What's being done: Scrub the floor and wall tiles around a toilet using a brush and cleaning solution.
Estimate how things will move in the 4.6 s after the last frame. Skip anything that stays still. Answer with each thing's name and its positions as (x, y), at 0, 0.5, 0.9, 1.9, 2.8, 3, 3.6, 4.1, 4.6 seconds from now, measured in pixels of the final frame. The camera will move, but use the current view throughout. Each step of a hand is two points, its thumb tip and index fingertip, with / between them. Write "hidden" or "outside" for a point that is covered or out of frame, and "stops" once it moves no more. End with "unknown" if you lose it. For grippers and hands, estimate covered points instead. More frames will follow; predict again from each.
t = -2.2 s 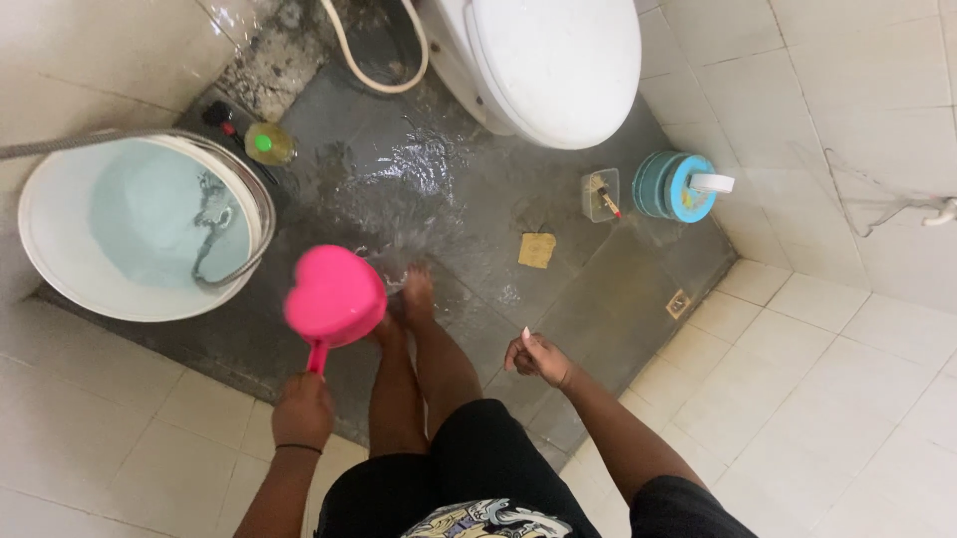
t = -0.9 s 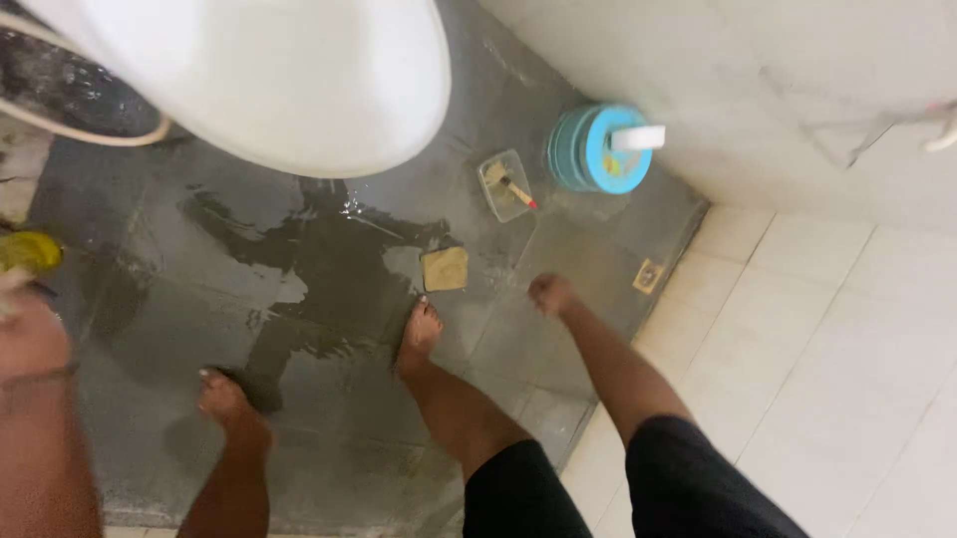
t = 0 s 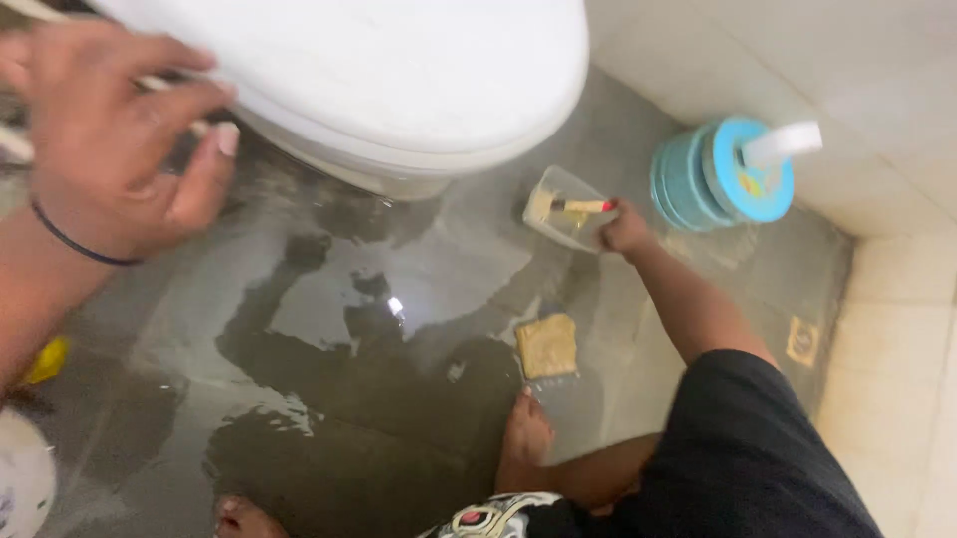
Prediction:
clear rectangular plastic container: (568, 211) (290, 259) (124, 300) (124, 300) (124, 300) (124, 300) (124, 300) (179, 260) (234, 236)
wooden brush with red tip: (574, 205) (333, 235) (243, 236) stops
bottle of yellow cleaning liquid: (42, 359) outside outside (184, 312) (216, 294) (255, 304) (297, 307) stops
green bottle cap: hidden hidden hidden (172, 246) hidden hidden hidden (191, 213) (207, 224)
left hand: (220, 128)/(228, 94) outside outside (181, 275)/(178, 248) (188, 199)/(160, 214) (123, 156)/(106, 180) (151, 190)/(142, 180) (184, 232)/(201, 212) (218, 239)/(222, 233)
right hand: (603, 230)/(606, 207) (391, 253)/(388, 221) (309, 258)/(346, 233) (252, 318)/(251, 212) (237, 309)/(253, 242) (270, 322)/(288, 252) (311, 327)/(327, 263) stops

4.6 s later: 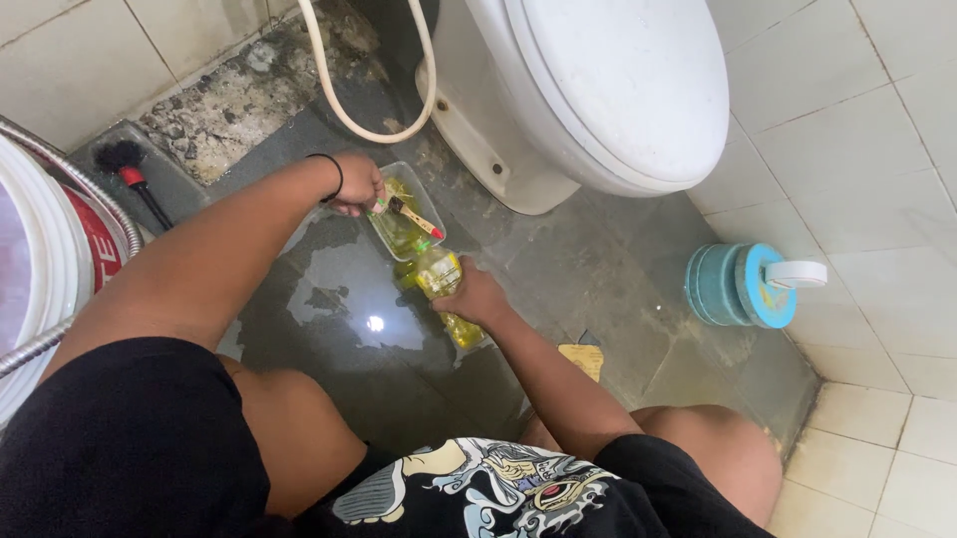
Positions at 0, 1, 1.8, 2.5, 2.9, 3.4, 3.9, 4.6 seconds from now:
wooden brush with red tip: (411, 215) hidden hidden (390, 207) (383, 205) (386, 210) (400, 221) (396, 208)
bottle of yellow cleaning liquid: (444, 288) (430, 258) (355, 232) (149, 197) (178, 203) (172, 183) (165, 164) (165, 164)
green bottle cap: (390, 195) (412, 220) (321, 155) hidden hidden hidden (130, 130) (130, 130)
left hand: (378, 212)/(378, 209) (423, 210)/(406, 217) (345, 201)/(331, 173) (140, 154)/(142, 138) (151, 182)/(154, 166) (191, 165)/(182, 165) (77, 183)/(40, 126) outside
right hand: (435, 307)/(461, 259) (414, 286)/(446, 232) (383, 261)/(341, 171) (406, 220)/(408, 208) (380, 215)/(387, 211) (382, 204)/(381, 192) (404, 223)/(406, 209) (401, 214)/(398, 207)

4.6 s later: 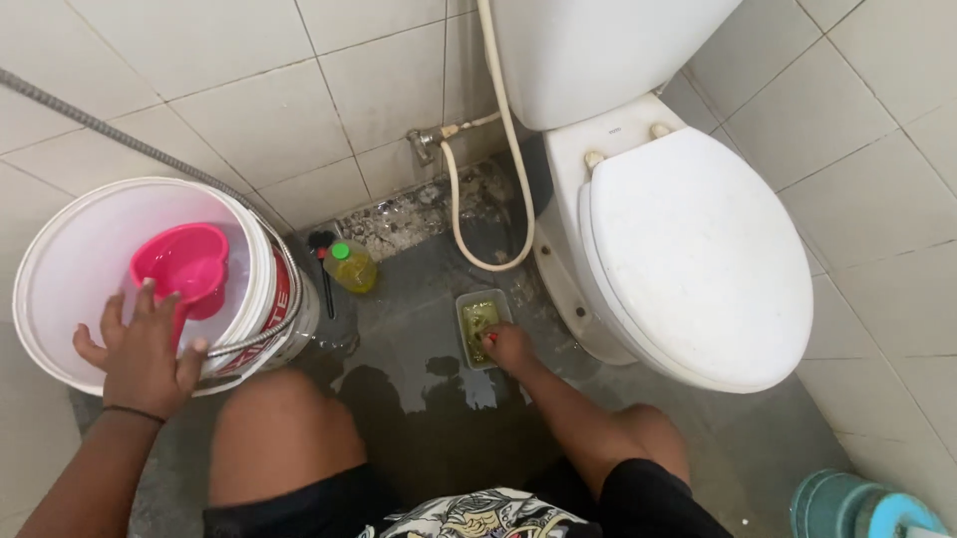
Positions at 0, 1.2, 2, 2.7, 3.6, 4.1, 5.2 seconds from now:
wooden brush with red tip: (484, 332) hidden hidden outside outside (360, 111) (456, 123)
left hand: (214, 340)/(182, 293) (177, 323)/(165, 310) (175, 322)/(163, 316) (178, 321)/(165, 314) (178, 319)/(169, 311) (172, 315)/(162, 304) (168, 324)/(165, 315)

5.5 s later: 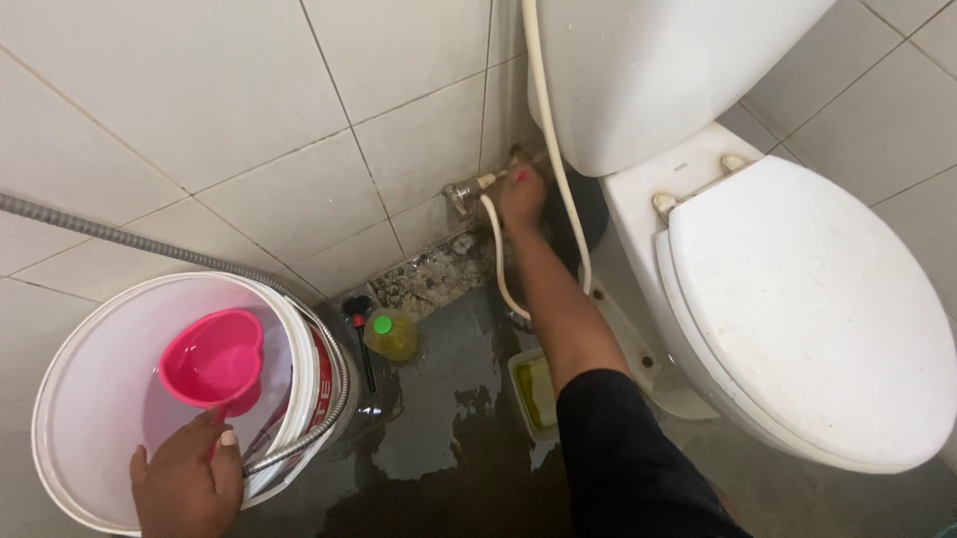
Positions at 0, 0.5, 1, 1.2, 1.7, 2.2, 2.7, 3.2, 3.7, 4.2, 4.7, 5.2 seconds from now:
wooden brush with red tip: (517, 163) (506, 151) (487, 146) (391, 189) (391, 179) (393, 218) (391, 217) (436, 249) (433, 241) (431, 227) (415, 182) (430, 207)
left hand: (230, 435)/(226, 424) (230, 435)/(225, 417) (226, 434)/(223, 420) (225, 439)/(220, 424) (224, 445)/(218, 424) (219, 436)/(213, 418) (215, 440)/(209, 425) (211, 439)/(206, 419) (200, 439)/(196, 419) (190, 443)/(182, 428) (190, 441)/(181, 425) (190, 437)/(183, 419)
right hand: (500, 163)/(496, 176) (492, 163)/(494, 144) (467, 157)/(475, 146) (404, 201)/(402, 175) (404, 186)/(403, 162) (398, 228)/(398, 212) (388, 231)/(384, 207) (430, 246)/(432, 233) (429, 239)/(430, 228) (434, 227)/(431, 215) (419, 189)/(422, 177) (430, 207)/(426, 205)

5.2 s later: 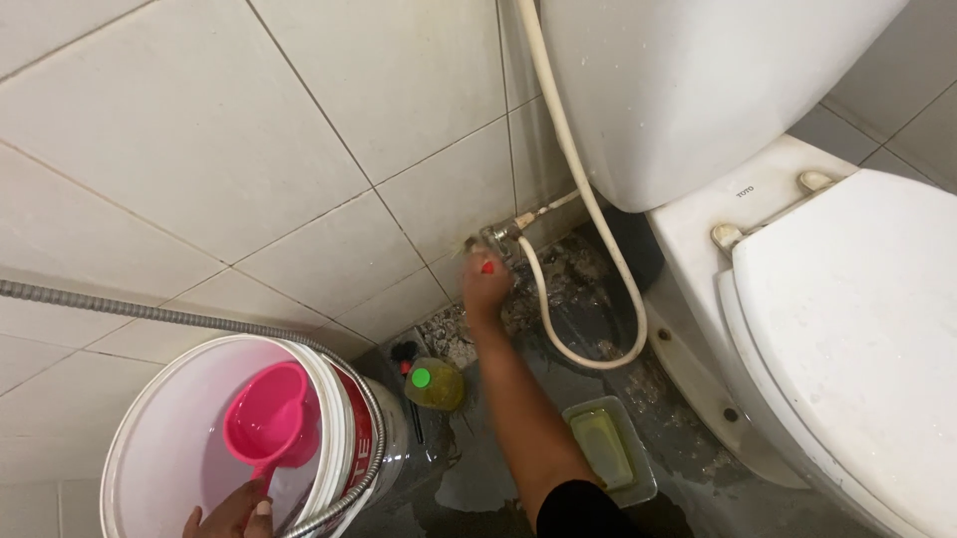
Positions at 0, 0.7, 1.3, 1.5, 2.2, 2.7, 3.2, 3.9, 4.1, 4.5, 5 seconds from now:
wooden brush with red tip: (478, 253) (503, 230) (484, 227) (409, 280) (491, 234) (537, 202) (547, 202) (503, 276) (475, 274) (464, 277) (481, 297)
right hand: (477, 252)/(473, 250) (488, 242)/(493, 224) (481, 245)/(483, 221) (432, 279)/(419, 261) (486, 232)/(486, 236) (525, 198)/(516, 209) (535, 198)/(528, 206) (517, 258)/(506, 254) (497, 273)/(490, 269) (486, 277)/(480, 275) (491, 289)/(484, 295)

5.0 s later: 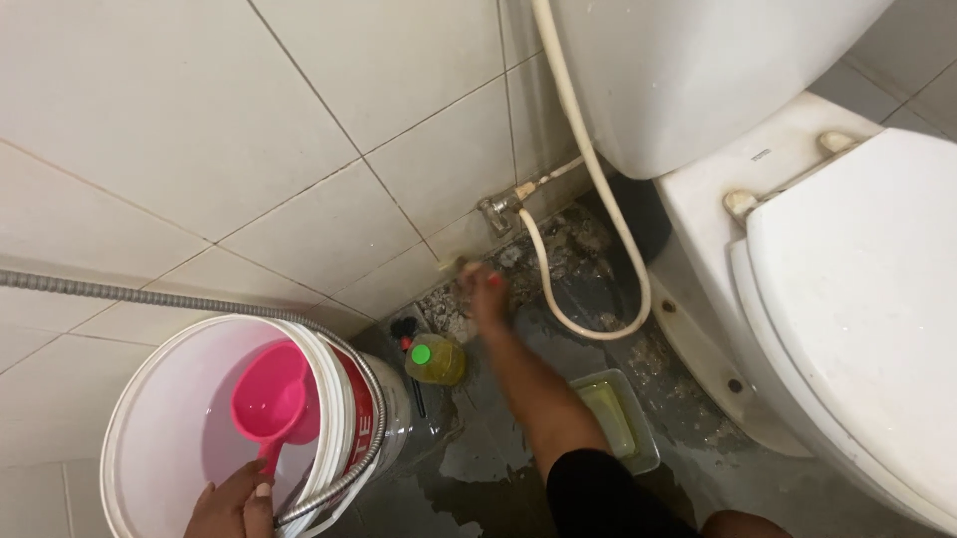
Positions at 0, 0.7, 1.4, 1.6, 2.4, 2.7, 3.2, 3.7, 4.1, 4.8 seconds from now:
wooden brush with red tip: (474, 272) (466, 278) (512, 241) (458, 269) (506, 191) (577, 178) (570, 166) (563, 168) (555, 171) (521, 186)
left hand: (258, 488)/(255, 464) (260, 493)/(259, 469) (257, 496)/(264, 483) (258, 492)/(259, 468) (254, 488)/(256, 467) (255, 491)/(257, 470) (260, 496)/(263, 482) (257, 494)/(258, 472) stops
right hand: (485, 264)/(477, 270) (476, 265)/(469, 270) (506, 237)/(504, 239) (467, 270)/(471, 251) (511, 184)/(503, 192) (563, 167)/(548, 177) (554, 168)/(562, 170) (559, 160)/(563, 158) (554, 167)/(545, 174) (523, 180)/(515, 180)

